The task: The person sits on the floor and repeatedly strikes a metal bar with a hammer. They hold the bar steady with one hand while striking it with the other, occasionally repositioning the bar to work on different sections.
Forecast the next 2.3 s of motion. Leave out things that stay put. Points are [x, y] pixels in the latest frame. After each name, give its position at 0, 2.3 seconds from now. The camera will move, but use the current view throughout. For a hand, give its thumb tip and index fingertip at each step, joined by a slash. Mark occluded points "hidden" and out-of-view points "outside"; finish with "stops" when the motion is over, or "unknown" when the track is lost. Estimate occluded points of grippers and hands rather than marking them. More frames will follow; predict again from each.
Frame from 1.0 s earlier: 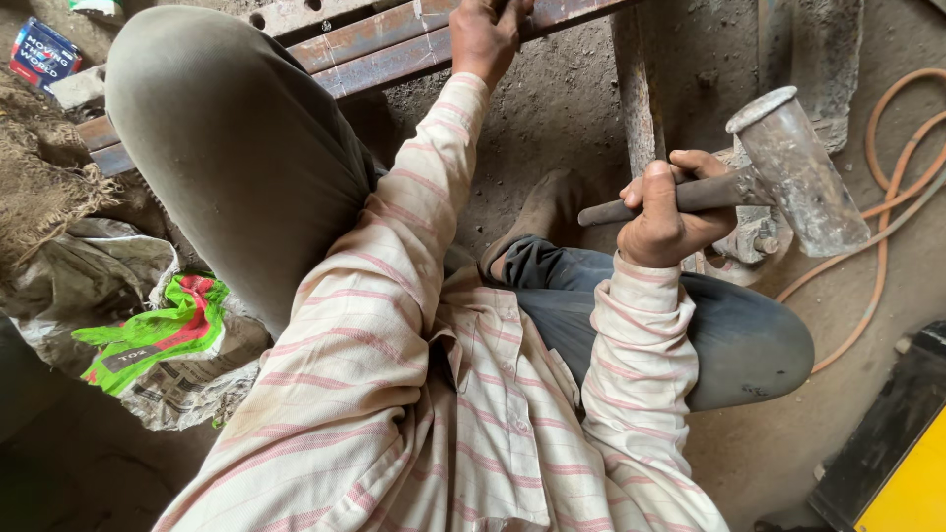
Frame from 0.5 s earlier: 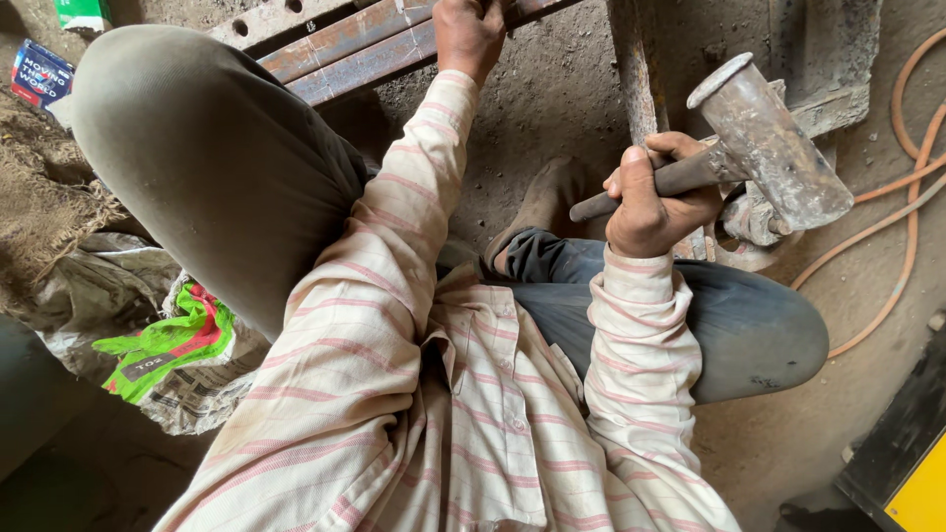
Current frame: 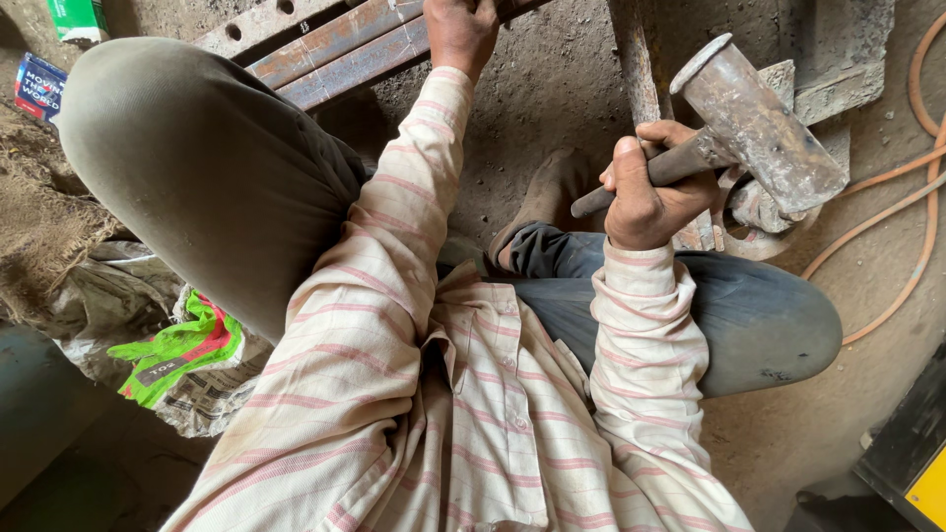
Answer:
short-handled metal sledge hammer: [727, 140] [529, 157]
right hand: [631, 142]/[640, 130] [533, 157]/[530, 159]

